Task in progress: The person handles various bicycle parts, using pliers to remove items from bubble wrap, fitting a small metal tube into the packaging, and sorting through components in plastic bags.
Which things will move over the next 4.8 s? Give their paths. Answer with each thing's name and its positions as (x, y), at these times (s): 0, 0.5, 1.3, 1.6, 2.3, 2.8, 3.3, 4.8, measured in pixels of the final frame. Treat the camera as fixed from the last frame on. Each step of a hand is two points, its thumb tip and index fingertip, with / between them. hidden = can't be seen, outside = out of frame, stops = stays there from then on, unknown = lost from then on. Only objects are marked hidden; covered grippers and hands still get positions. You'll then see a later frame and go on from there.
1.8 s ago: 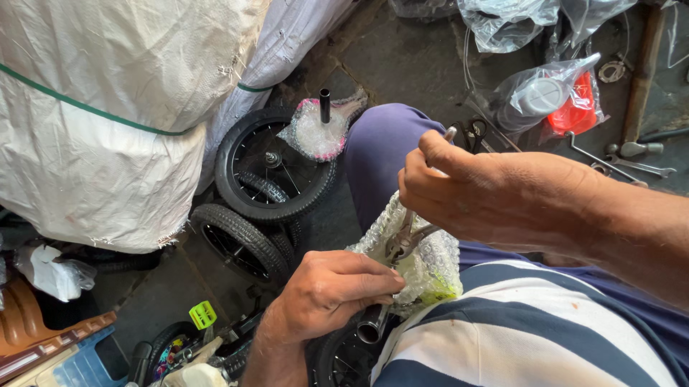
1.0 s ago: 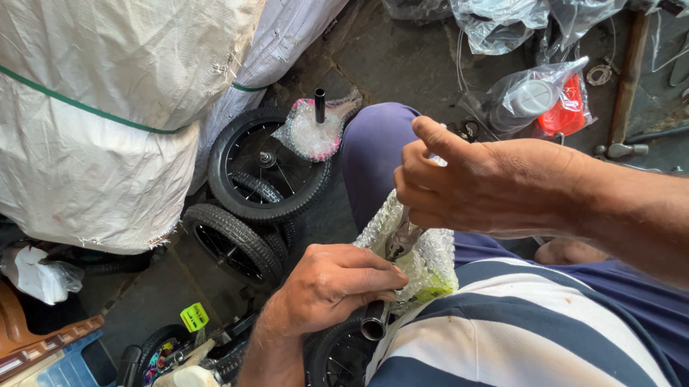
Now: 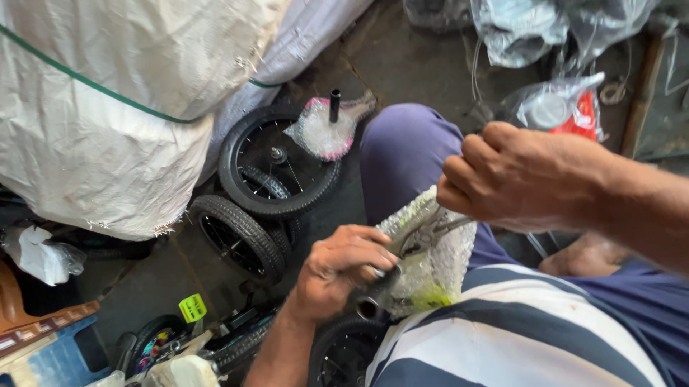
green saddle in bubble wrap: (422, 258) (361, 272) (270, 146) (270, 153) outside stops
metal pliers: (431, 231) (439, 221) (487, 199) stops
bagged bottle with red holder: (557, 111) (557, 111) (557, 111) (555, 124) (524, 117) (521, 106) (515, 132) (515, 132)
long black part in clear plastic: (519, 30) (519, 30) (519, 30) (519, 30) (519, 30) (519, 30) (519, 30) outside
left hand: (378, 274)/(386, 266) (424, 310)/(411, 277) (263, 122)/(220, 125) (287, 126)/(261, 113) (514, 23)/(503, 2) (501, 35)/(494, 11) (463, 80)/(453, 64) (431, 140)/(405, 109)
right hand: (472, 188)/(486, 170) (489, 224)/(461, 174) (491, 203)/(498, 182) (496, 153)/(514, 129) (482, 165)/(490, 113) (553, 73)/(597, 61) outside outside

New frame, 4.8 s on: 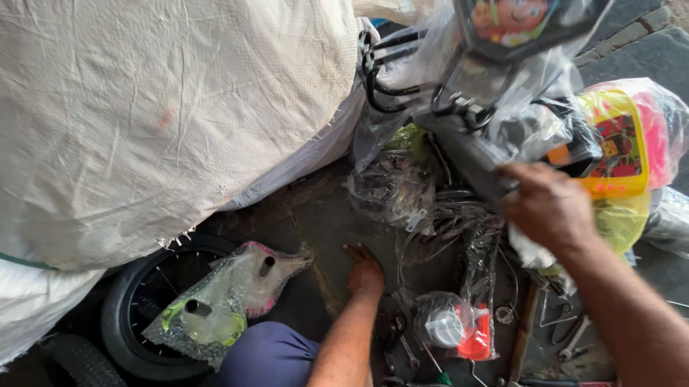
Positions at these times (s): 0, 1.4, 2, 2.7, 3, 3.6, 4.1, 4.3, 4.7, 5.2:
bagged training wheels: hidden (506, 215) (613, 290) (624, 289) stops
long black part in clear plastic: (479, 172) (435, 222) (435, 222) (435, 222) (435, 222) (435, 222) (435, 222) (435, 222) (423, 213) (490, 175)
grey bottle in clear bag: (527, 127) (527, 127) (527, 127) (486, 178) (525, 226) (517, 314) stops
small dark part in clear bag: hidden hidden hidden hidden (474, 151) (479, 155) (568, 255) (541, 256) (499, 259) (499, 259)
left hand: (376, 280)/(357, 244) (362, 268)/(352, 231) (357, 261)/(343, 239) (355, 252)/(347, 227) (356, 248)/(344, 224) (369, 274)/(351, 234) (376, 276)/(353, 235) (369, 271)/(350, 237) (367, 268)/(354, 246) (368, 268)/(356, 245)
right hand: (506, 197)/(500, 174) (472, 239)/(521, 197) (638, 281)/(629, 270) (490, 178)/(484, 150) (531, 253)/(544, 225) (487, 151)/(507, 131) (580, 222)/(593, 221) (469, 198)/(490, 172) (407, 227)/(400, 177) (493, 193)/(475, 171)

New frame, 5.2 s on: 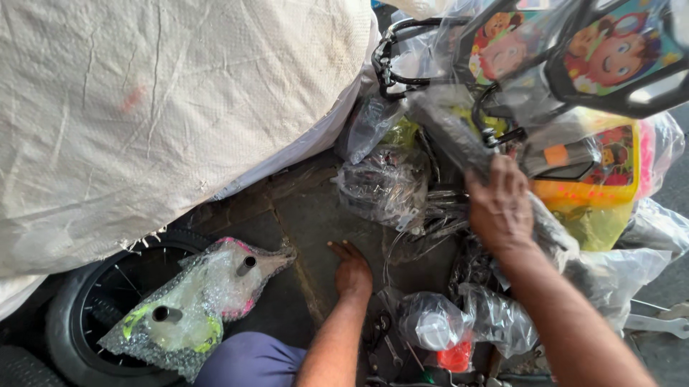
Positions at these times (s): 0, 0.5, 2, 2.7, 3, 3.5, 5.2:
long black part in clear plastic: (490, 172) (499, 191) stops
bagged yellow and pink baskets: (614, 161) (614, 161) (614, 161) (614, 161) (614, 161) (626, 146) (652, 235)
bagged cartoon backrests: (576, 56) (576, 56) (576, 56) (576, 56) (576, 56) (576, 56) (515, 95)
left hand: (354, 264)/(341, 240) (355, 265)/(342, 240) (340, 256)/(316, 213) (399, 256)/(388, 243) (483, 284)/(458, 275) (578, 190)/(568, 183) (401, 102)/(335, 90)
right hand: (488, 190)/(470, 167) (397, 203)/(382, 174) (557, 309)/(579, 276) (567, 321)/(586, 316) (590, 306)/(645, 321) (578, 306)/(630, 321) unknown

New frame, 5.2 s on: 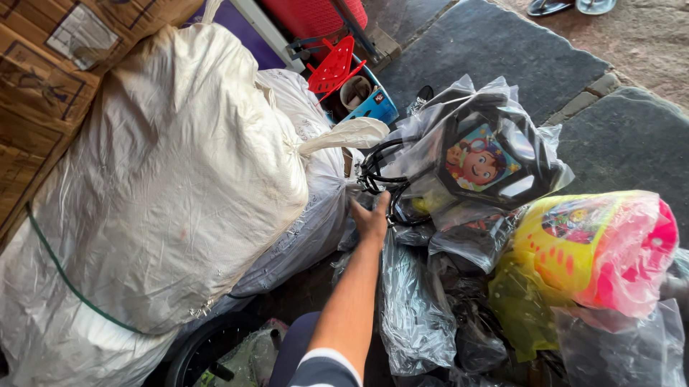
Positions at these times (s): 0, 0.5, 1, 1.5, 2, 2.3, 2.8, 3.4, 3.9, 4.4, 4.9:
bagged cartoon backrests: (474, 163) (485, 159) (605, 167) (617, 154) stops
orange saddle in bubble wrap: hidden hidden (439, 140) (439, 140) (439, 140) (443, 120) outside outside outside outside outside
left hand: (388, 193)/(350, 197) (411, 179)/(396, 177) (555, 296)/(540, 256) (467, 204)/(455, 198) (452, 175)/(458, 160) (427, 142)/(428, 139) (277, 382)/(270, 382) outside outside outside outside

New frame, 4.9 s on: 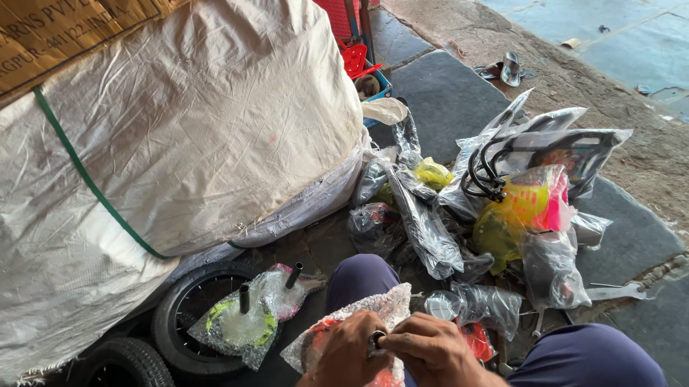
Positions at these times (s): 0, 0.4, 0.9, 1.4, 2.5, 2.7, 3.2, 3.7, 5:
orange saddle in bubble wrap: (355, 339) (355, 347) (362, 349) (366, 345) (352, 346) (354, 336) (367, 344) (372, 333) (370, 309)
left hand: (395, 353)/(378, 335) (396, 366)/(385, 342) (390, 362)/(380, 334) (374, 370)/(363, 347) (346, 371)/(342, 355) (349, 363)/(346, 348) (358, 360)/(359, 348) (355, 352)/(360, 338) (357, 340)/(349, 319)
right hand: (390, 354)/(384, 340) (403, 362)/(402, 347) outside/(384, 386) outside (371, 369)/(374, 355) (370, 341)/(370, 333) (384, 339)/(352, 334) (376, 342)/(361, 335) (439, 308)/(438, 300)

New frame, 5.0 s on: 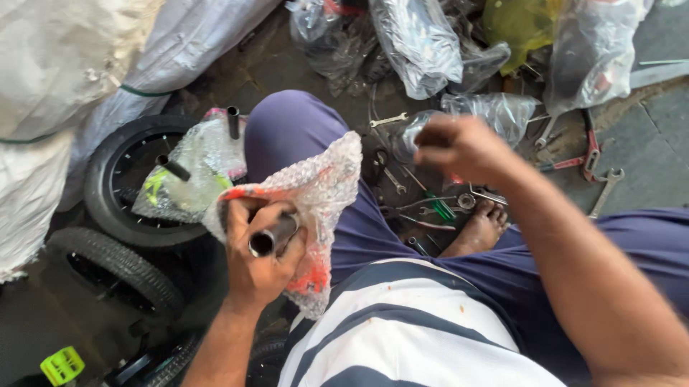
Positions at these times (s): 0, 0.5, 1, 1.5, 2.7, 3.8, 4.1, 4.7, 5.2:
orange saddle in bubble wrap: (299, 220) (291, 213) (293, 228) (296, 232) (302, 274) (316, 264) (302, 267) (304, 269) (314, 264)
small silver spanner: (389, 119) (389, 119) hidden hidden (364, 282) (331, 255) (323, 249) (321, 251) hidden
left hand: (303, 230)/(288, 209) (304, 225)/(282, 205) (305, 242)/(286, 218) (307, 244)/(282, 226) (337, 300)/(296, 280) (332, 289)/(298, 273) (325, 285)/(302, 271) (323, 285)/(304, 271) (333, 289)/(302, 275)
right hand: (419, 161)/(419, 149) (413, 211)/(415, 207) (377, 143)/(382, 146) (386, 130)/(387, 125) (348, 286)/(339, 267) (353, 316)/(328, 300) (332, 252)/(321, 238) (326, 249)/(315, 232) (367, 305)/(345, 294)

